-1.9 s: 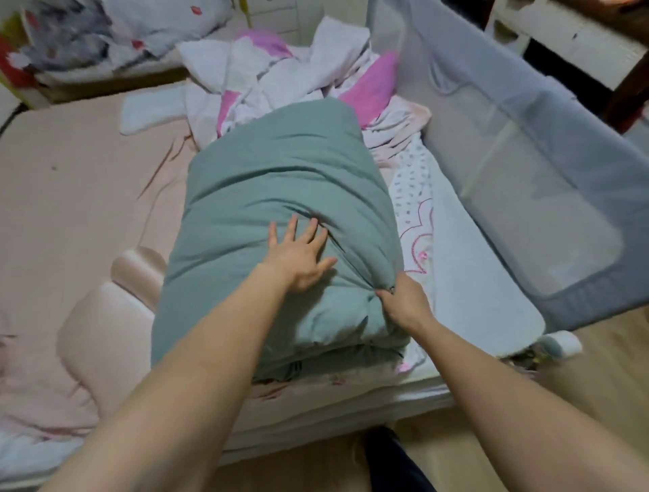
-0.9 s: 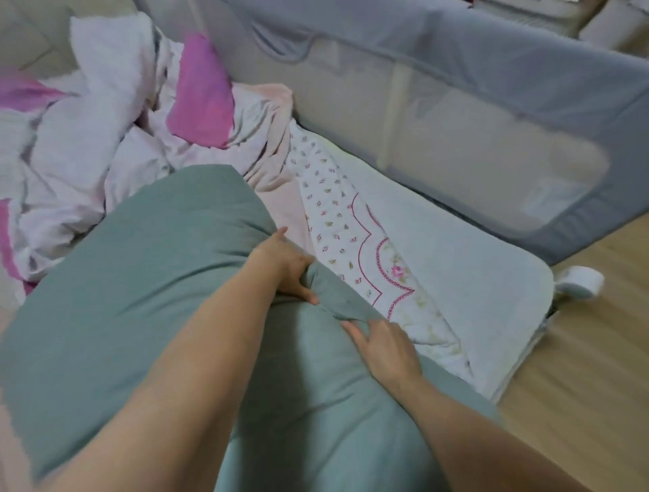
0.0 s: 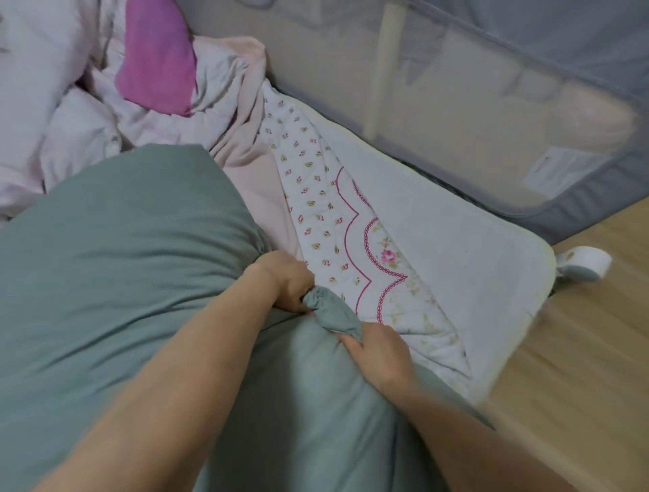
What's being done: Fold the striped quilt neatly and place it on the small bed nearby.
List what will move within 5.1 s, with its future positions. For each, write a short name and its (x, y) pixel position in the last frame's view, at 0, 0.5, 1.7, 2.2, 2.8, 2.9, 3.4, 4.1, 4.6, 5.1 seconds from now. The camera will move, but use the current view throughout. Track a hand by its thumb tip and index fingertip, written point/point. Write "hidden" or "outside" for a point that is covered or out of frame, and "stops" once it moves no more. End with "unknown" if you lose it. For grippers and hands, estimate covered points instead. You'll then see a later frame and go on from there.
folded green quilt: (213, 340) outside hidden hidden outside outside outside outside outside outside

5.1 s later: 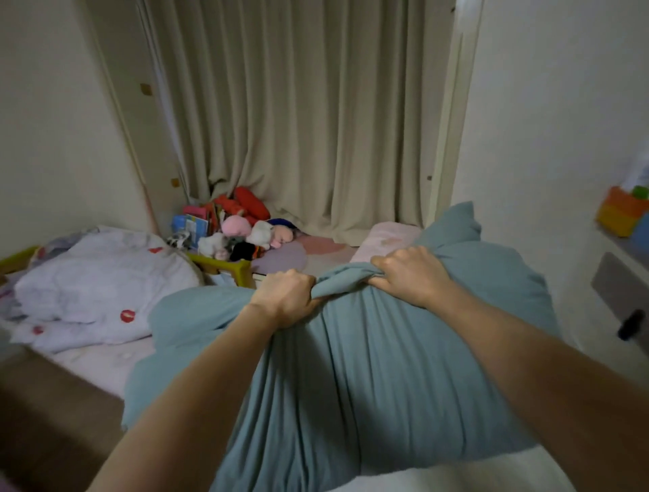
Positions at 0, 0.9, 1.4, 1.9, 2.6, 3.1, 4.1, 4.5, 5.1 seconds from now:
folded green quilt: (350, 360) (239, 271) (265, 215) (265, 201) (311, 225) (312, 219) (314, 221) (308, 219) (288, 225)
left hand: (323, 295)/(309, 292) (233, 221)/(221, 223) (268, 184)/(262, 185) (290, 175)/(285, 175) (349, 222)/(348, 224) (341, 223)/(344, 220) (339, 235)/(343, 234) (338, 222)/(338, 226) (308, 241)/(316, 239)
right hand: (364, 275)/(374, 262) (246, 218)/(253, 217) (280, 182)/(290, 185) (297, 180)/(298, 188) (348, 230)/(351, 241) (344, 225)/(351, 235) unknown

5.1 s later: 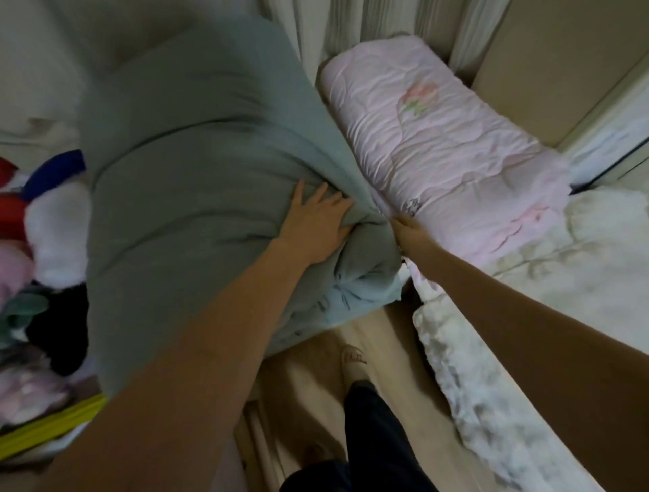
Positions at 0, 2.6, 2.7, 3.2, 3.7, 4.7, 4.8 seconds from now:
folded green quilt: (228, 198) (270, 235) (270, 242) (283, 227) (280, 226) (233, 142) (233, 135)
left hand: (351, 218)/(351, 193) (208, 377)/(202, 369) (236, 386)/(181, 394) (322, 276)/(320, 220) (305, 234)/(292, 209) (261, 39)/(252, 50) (267, 30)/(261, 45)
right hand: (384, 217)/(380, 224) (291, 297)/(281, 294) (302, 312)/(282, 302) (376, 235)/(349, 212) (377, 220)/(369, 225) (276, 28)/(287, 25) (272, 7)/outside

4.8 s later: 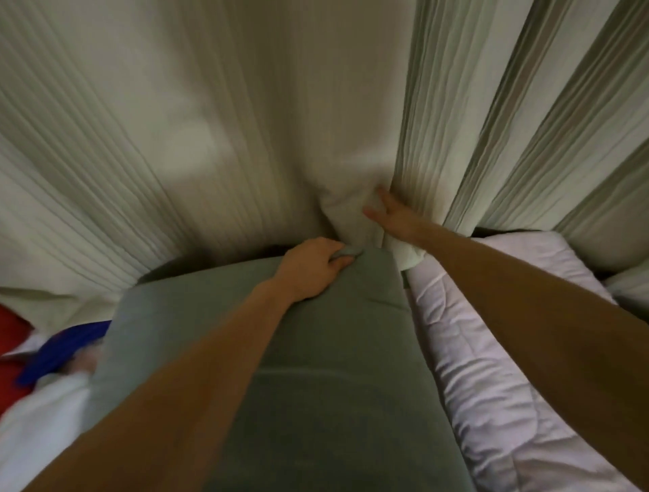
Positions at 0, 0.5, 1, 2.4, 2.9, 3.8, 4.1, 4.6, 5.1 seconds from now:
folded green quilt: (274, 375) (295, 362) (277, 390) (283, 408) (270, 420) (270, 420) (270, 420) (270, 420) hidden
left hand: (350, 252)/(338, 263) (366, 226)/(357, 231) (334, 273)/(328, 283) (198, 303)/(190, 288) (321, 337)/(294, 297) outside outside outside unknown
right hand: (362, 206)/(380, 185) (389, 224)/(397, 248) (366, 306)/(370, 293) (205, 293)/(215, 268) (364, 304)/(381, 283) outside outside outside unknown

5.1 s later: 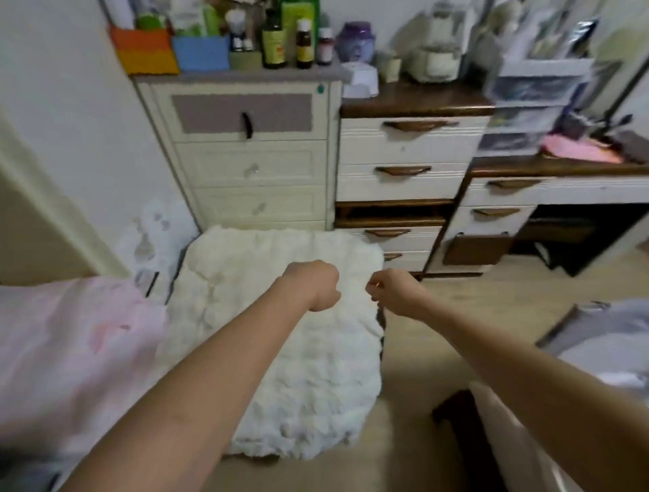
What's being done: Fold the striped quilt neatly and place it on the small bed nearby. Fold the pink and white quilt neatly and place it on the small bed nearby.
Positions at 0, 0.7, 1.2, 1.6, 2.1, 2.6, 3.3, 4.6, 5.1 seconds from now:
left hand: (335, 287)/(327, 284) outside outside outside outside outside outside unknown
right hand: (369, 284)/(368, 293) outside outside outside outside outside outside unknown

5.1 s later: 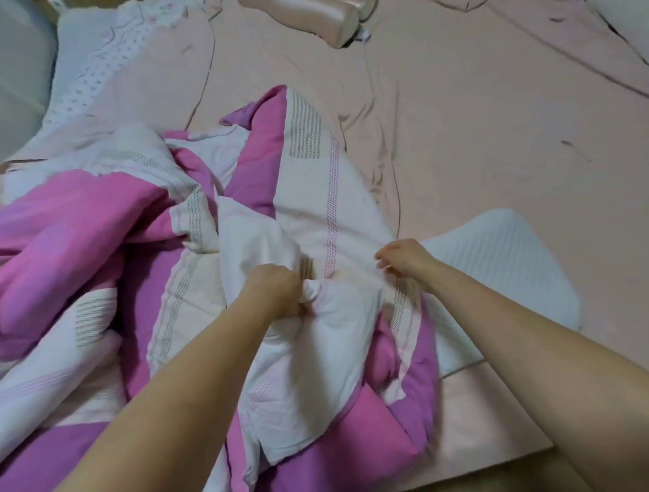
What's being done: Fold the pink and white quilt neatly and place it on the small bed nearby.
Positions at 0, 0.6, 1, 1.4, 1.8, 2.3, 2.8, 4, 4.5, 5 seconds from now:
pink and white quilt: (203, 304) (204, 319) (163, 344) (136, 391) (331, 240) (319, 301) (306, 335) outside outside outside
left hand: (305, 299)/(292, 285) (290, 306)/(286, 298) (202, 420)/(185, 320) (112, 340)/(80, 275) outside (503, 318)/(446, 278) (613, 358)/(477, 327) outside outside (553, 135)/(520, 141)
right hand: (378, 259)/(374, 265) (377, 279)/(377, 268) (407, 206)/(404, 189) (425, 27)/(436, 52) outside (511, 211)/(550, 219) (506, 213)/(495, 220) outside outside (558, 151)/(555, 113)

